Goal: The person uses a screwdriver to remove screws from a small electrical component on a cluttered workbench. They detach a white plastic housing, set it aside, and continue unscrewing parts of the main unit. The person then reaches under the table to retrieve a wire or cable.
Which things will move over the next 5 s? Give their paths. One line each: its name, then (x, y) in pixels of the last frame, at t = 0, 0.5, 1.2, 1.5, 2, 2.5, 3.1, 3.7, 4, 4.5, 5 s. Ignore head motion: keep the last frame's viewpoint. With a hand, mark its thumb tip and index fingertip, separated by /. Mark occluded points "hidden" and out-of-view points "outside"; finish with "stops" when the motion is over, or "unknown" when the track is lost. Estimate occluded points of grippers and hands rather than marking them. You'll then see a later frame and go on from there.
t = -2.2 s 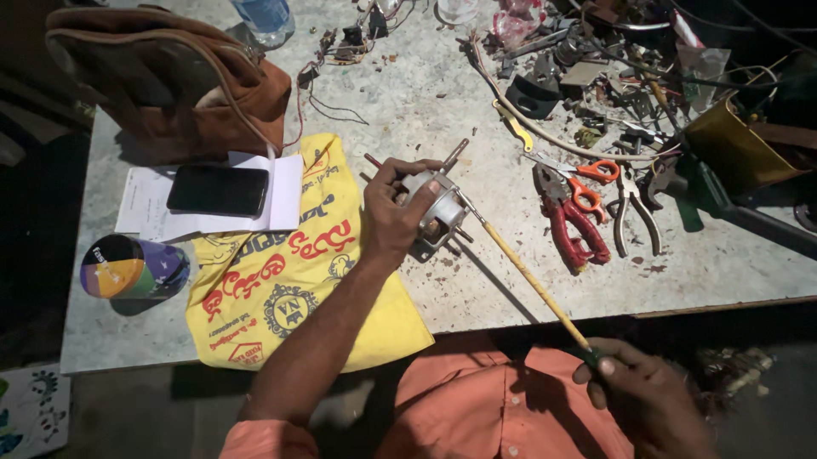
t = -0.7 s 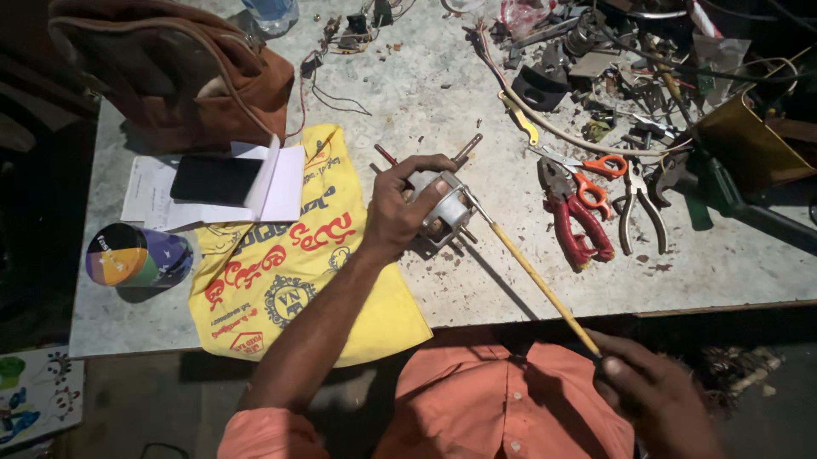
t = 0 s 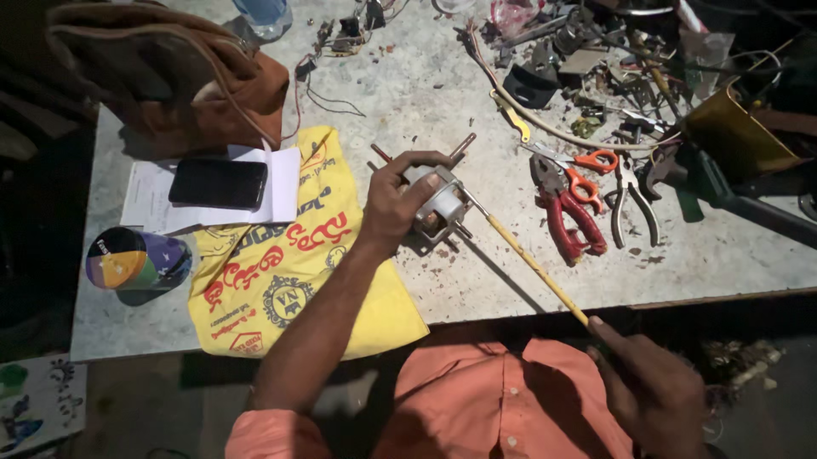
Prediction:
small metal electric motor: (437, 204) (461, 193) (518, 165) (494, 165) (527, 175) (521, 175) (513, 178) (517, 169) (525, 156) (509, 162) (509, 162)
long yellow screwdriver with green handle: (544, 275) (588, 271) (622, 258) (619, 243) (605, 199) (607, 190) (593, 173) (586, 170) stops
brown plywood cabinet door: hidden hidden hidden hidden hidden hidden hidden hidden (804, 320) (804, 332) outside
left hand: (436, 182)/(445, 166) (482, 162)/(470, 158) (561, 185)/(557, 114) (540, 195)/(488, 100) (572, 210)/(535, 145) (544, 210)/(513, 124) (540, 224)/(490, 136) (576, 200)/(543, 140) (574, 201)/(561, 159) (562, 217)/(555, 189) (716, 339)/(749, 309)
right hand: (594, 357)/(596, 321) (638, 357)/(649, 325) (697, 344)/(713, 320) (691, 319)/(709, 301) (679, 265)/(703, 246) (665, 238)/(680, 220) (645, 222)/(665, 201) (767, 292)/(769, 272) (754, 345)/(758, 330) (776, 387)/(775, 352) (773, 432)/(768, 422)

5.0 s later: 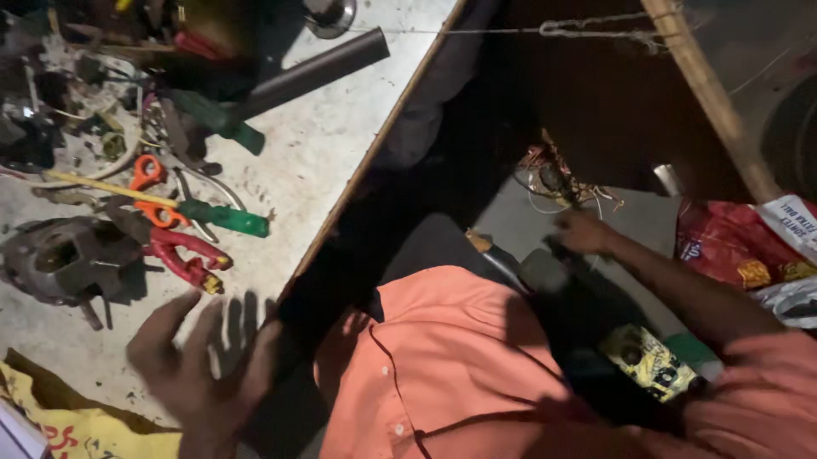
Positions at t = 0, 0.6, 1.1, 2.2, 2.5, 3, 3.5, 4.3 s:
left hand: (266, 322)/(215, 304) (311, 229)/(303, 174) (311, 207)/(303, 164) (325, 211)/(311, 155) (336, 201)/(314, 151) (345, 184)/(331, 136) (350, 189)/(333, 140) (360, 184)/(315, 149)
right hand: (528, 234)/(533, 217) (427, 137)/(418, 126) (425, 126)/(415, 112) (422, 111)/(415, 96) (425, 109)/(417, 95) (435, 111)/(426, 98) (443, 113)/(435, 97) (447, 113)/(439, 98)

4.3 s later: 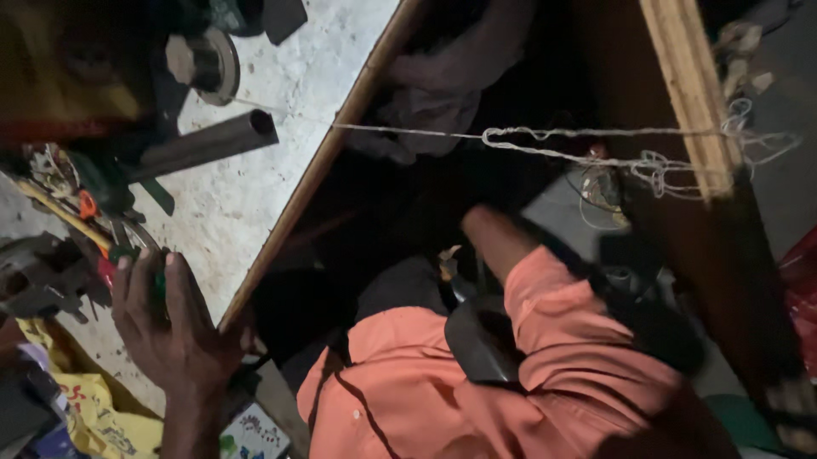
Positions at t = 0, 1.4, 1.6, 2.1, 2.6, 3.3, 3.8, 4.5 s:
left hand: (248, 287)/(175, 262) (250, 286)/(180, 255) (253, 285)/(182, 253) (258, 281)/(186, 250) (254, 286)/(183, 251) (68, 380)/(34, 362) (29, 420)/outside (5, 427)/outside
right hand: (407, 170)/(402, 148) (444, 145)/(442, 121) (457, 165)/(456, 143) (450, 168)/(448, 147) (442, 164)/(440, 143) (302, 243)/(297, 224) outside outside

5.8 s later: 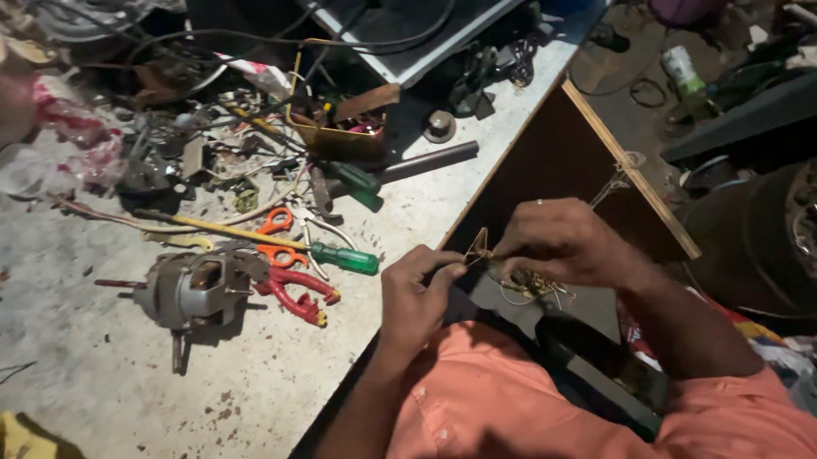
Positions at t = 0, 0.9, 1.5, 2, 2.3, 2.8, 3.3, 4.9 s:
knotted white string: (613, 181) (623, 181) (443, 283) (415, 347) (502, 287) hidden hidden hidden
left hand: (454, 266)/(459, 258) (472, 273)/(478, 281) (474, 310)/(470, 312) (502, 289)/(499, 280) (541, 267)/(541, 259) (563, 243)/(570, 238) (533, 208)/(545, 201) (407, 383)/(389, 381)
right hand: (505, 270)/(503, 253) (533, 220)/(523, 204) (519, 246)/(519, 247) (573, 282)/(560, 282) (581, 176)/(575, 168) (563, 96)/(566, 86) (590, 296)/(548, 292) (740, 142)/(764, 114)

